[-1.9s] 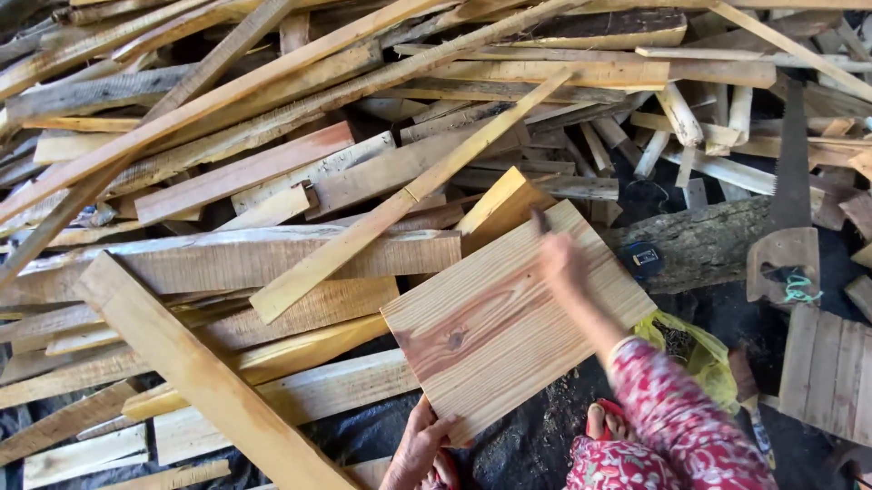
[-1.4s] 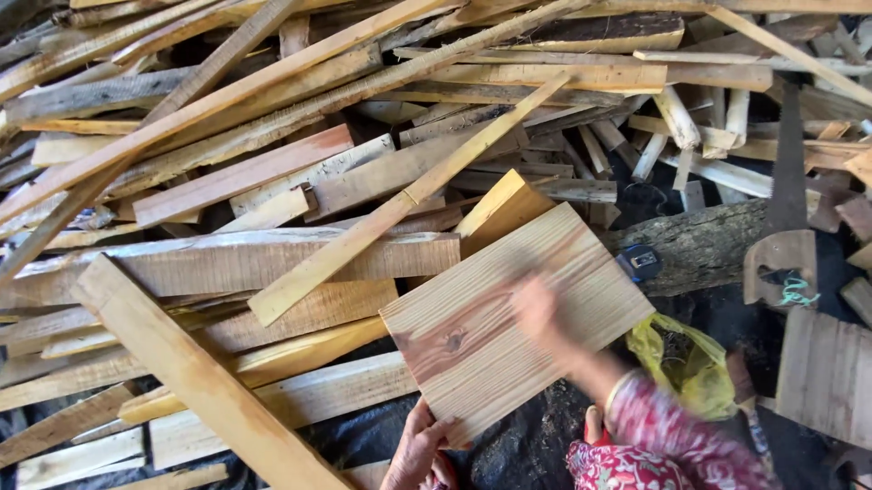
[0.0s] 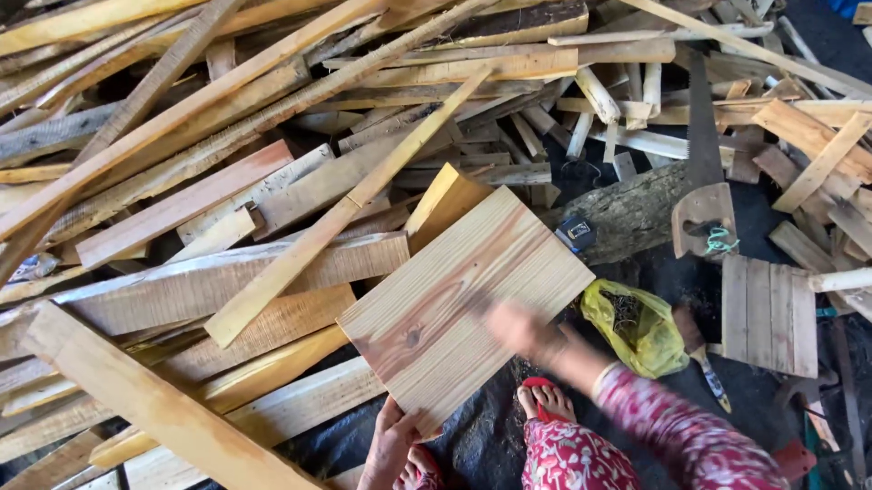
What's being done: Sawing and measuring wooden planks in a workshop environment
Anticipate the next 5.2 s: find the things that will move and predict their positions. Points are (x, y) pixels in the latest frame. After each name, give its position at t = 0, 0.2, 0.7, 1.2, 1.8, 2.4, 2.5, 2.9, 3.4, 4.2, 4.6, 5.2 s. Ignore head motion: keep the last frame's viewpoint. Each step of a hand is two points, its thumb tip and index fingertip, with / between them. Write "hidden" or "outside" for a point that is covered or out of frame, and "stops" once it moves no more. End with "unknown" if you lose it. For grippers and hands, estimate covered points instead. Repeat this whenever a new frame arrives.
rectangular wooden board with reddish grain: (463, 310) (474, 308) (483, 310) (481, 307) (442, 327) (437, 328) (446, 315) (477, 279) (469, 288) (470, 295) stops
folded brown sandpaper: (477, 305) (495, 261) (404, 298) (393, 352) (489, 274) (451, 336) (440, 356) (441, 332) (498, 290) (403, 301) (376, 324) (513, 210)
left hand: (420, 414)/(421, 392) (422, 412)/(425, 387) (432, 415)/(433, 391) (434, 414)/(434, 389) (383, 430)/(386, 414) (374, 415)/(381, 405) (384, 406)/(387, 393) (381, 351)/(401, 342) (382, 359)/(396, 352) (379, 370)/(399, 364) stops
right hand: (501, 311)/(502, 311) (493, 294)/(495, 303) (415, 312)/(427, 335) (425, 346)/(426, 351) (505, 301)/(501, 302) (476, 357)/(465, 350) (466, 362)/(459, 356) (469, 341)/(463, 340) (514, 316)/(512, 314) (423, 300)/(423, 306) (407, 324)/(412, 333) (511, 239)/(506, 234)

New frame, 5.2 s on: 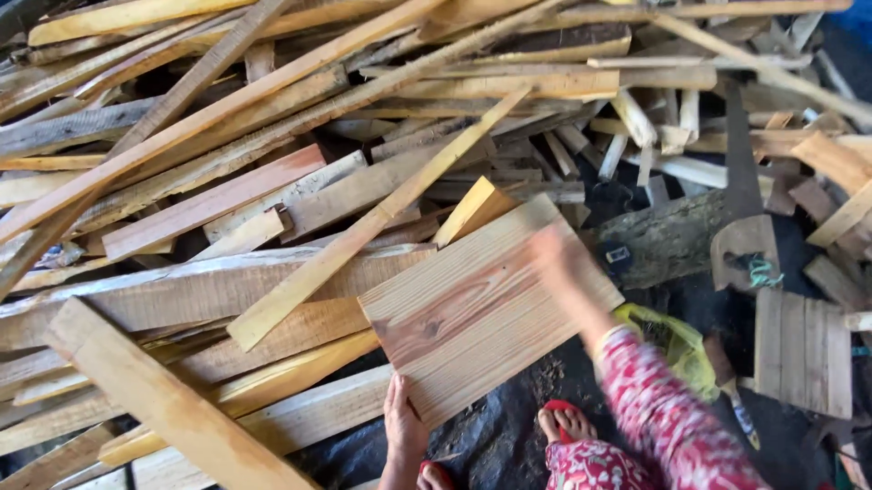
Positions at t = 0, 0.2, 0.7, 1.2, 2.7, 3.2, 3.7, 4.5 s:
folded brown sandpaper: (538, 222) (463, 320) (457, 359) (562, 278) (395, 334) (422, 294) (533, 298) (540, 313)
left hand: (401, 379)/(414, 367) (402, 376)/(419, 367) (400, 393)/(408, 387) (404, 381)/(413, 379) (405, 377)/(415, 366) (411, 377)/(421, 369) (406, 381)/(421, 365) (390, 381)/(410, 371)
right hand: (534, 251)/(530, 246) (481, 337)/(476, 338) (480, 355)/(484, 364) (566, 314)/(566, 306) (426, 326)/(436, 334) (445, 306)/(452, 315) (542, 321)/(538, 320) (551, 335)/(545, 347)

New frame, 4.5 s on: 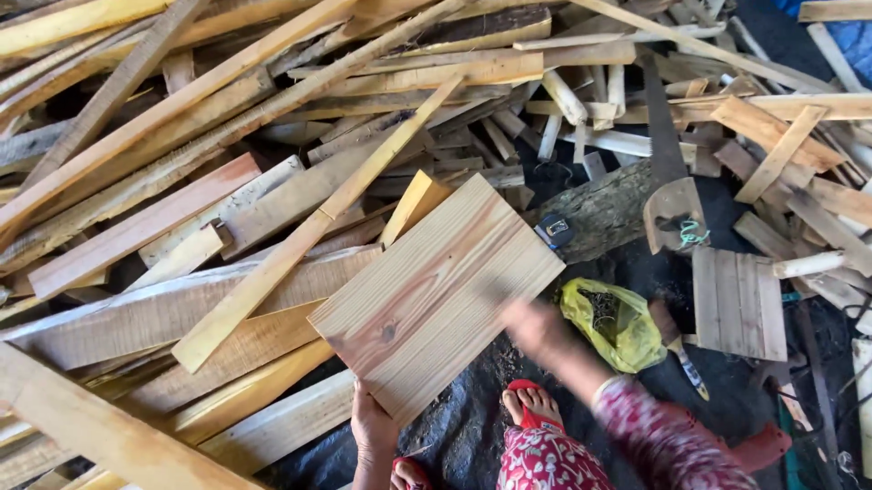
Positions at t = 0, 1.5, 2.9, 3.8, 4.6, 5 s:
rectangular wooden board with reddish grain: (436, 298) (455, 303) (454, 300) (451, 295) (438, 278) (438, 278)
folded brown sandpaper: (495, 293) (421, 260) (395, 277) (419, 359) (478, 140) (502, 99)
left hand: (359, 383)/(378, 369) (372, 382)/(384, 366) (373, 381)/(388, 369) (371, 378)/(388, 365) (405, 338)/(385, 321) (655, 396)/(660, 394)
right hand: (508, 313)/(503, 325) (424, 290)/(429, 304) (406, 299)/(403, 307) (453, 350)/(453, 353) (486, 155)/(489, 153) (512, 114)/(514, 112)

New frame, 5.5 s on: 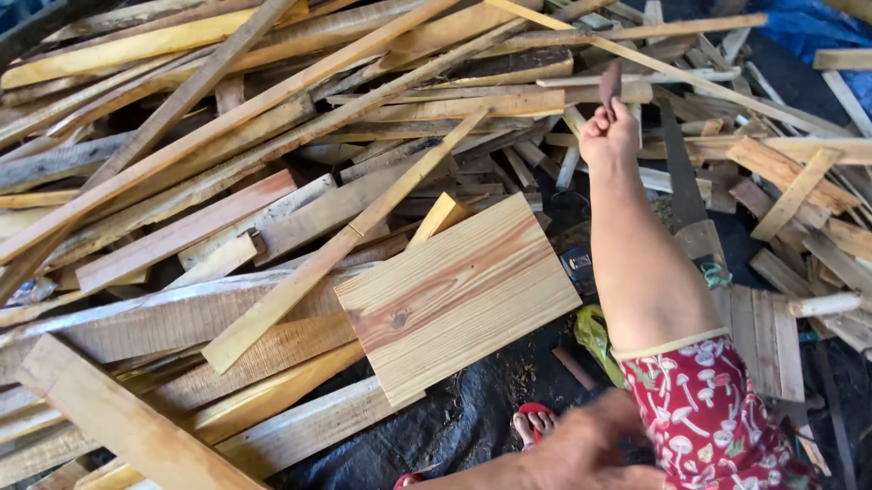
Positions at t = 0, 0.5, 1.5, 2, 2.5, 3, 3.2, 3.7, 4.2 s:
rectangular wooden board with reddish grain: (458, 297) (458, 297) (458, 297) (458, 297) (458, 297) (458, 297) (458, 297) (441, 289) (444, 296)
folded brown sandpaper: (610, 86) (497, 157) (481, 266) (481, 266) (481, 266) (481, 266) (481, 266) (464, 260) (410, 254)
left hand: (659, 484)/(656, 419) (488, 403)/(526, 395) (185, 296)/(199, 282) (311, 348)/(312, 345) (239, 258)/(242, 243) (163, 289)/(175, 276) (159, 270)/(165, 264) (374, 388)/(374, 380) (385, 390)/(384, 373)
right hand: (615, 98)/(610, 102) (537, 164)/(527, 163) outside (482, 284)/(496, 252) outside/(316, 485) outside/(331, 484) (376, 451)/(377, 441) (481, 282)/(480, 285) (423, 284)/(421, 288)

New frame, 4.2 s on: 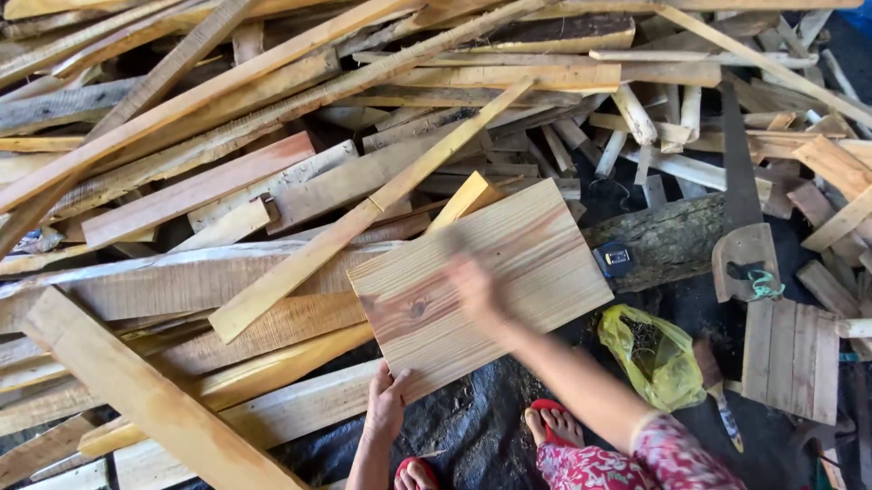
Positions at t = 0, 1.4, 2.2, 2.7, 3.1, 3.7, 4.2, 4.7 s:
folded brown sandpaper: (452, 245) (482, 295) (384, 320) (479, 313) (479, 308) (518, 199) (467, 247) (436, 349)
left hand: (407, 375)/(406, 357) (402, 372)/(401, 359) (405, 369)/(407, 358) (390, 365)/(401, 356) (385, 370)/(398, 359) (386, 370)/(407, 359) stops
right hand: (459, 275)/(457, 279) (498, 315)/(487, 295) (411, 323)/(405, 321) (496, 332)/(496, 337) (507, 325)/(502, 328) (511, 233)/(499, 238) (477, 280)/(470, 277) (477, 349)/(468, 344)

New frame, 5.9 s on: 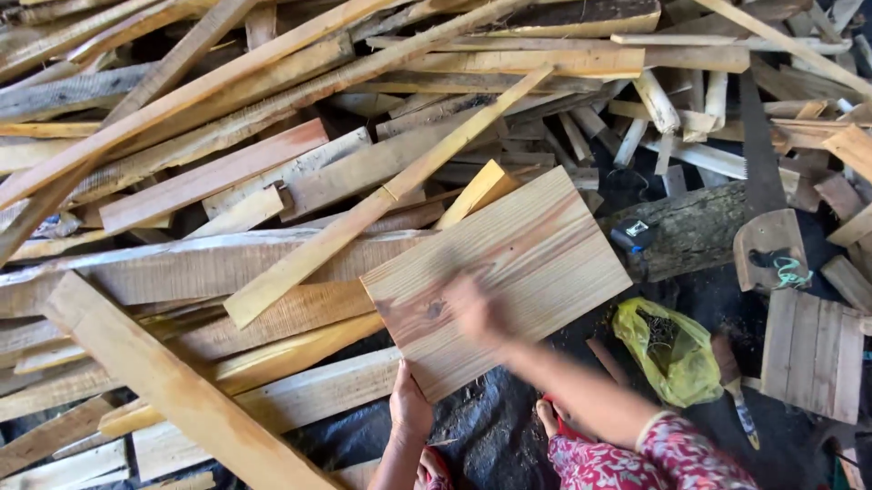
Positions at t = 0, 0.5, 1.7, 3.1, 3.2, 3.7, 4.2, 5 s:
folded brown sandpaper: (444, 265) (400, 301) (501, 284) (393, 306) (474, 241) (574, 239) (580, 262) (564, 210)
left hand: (400, 365)/(419, 353) (402, 363)/(423, 354) (402, 368)/(423, 357) (405, 367)/(428, 357) (424, 378)/(430, 361) (407, 368)/(425, 354) (409, 368)/(424, 351) (413, 372)/(429, 358)
right hand: (461, 301)/(456, 293) (424, 299)/(430, 298) (509, 326)/(512, 341) (420, 301)/(429, 318) (489, 254)/(489, 279) (564, 271)/(569, 271) (569, 294)/(562, 296) (542, 236)/(536, 241)

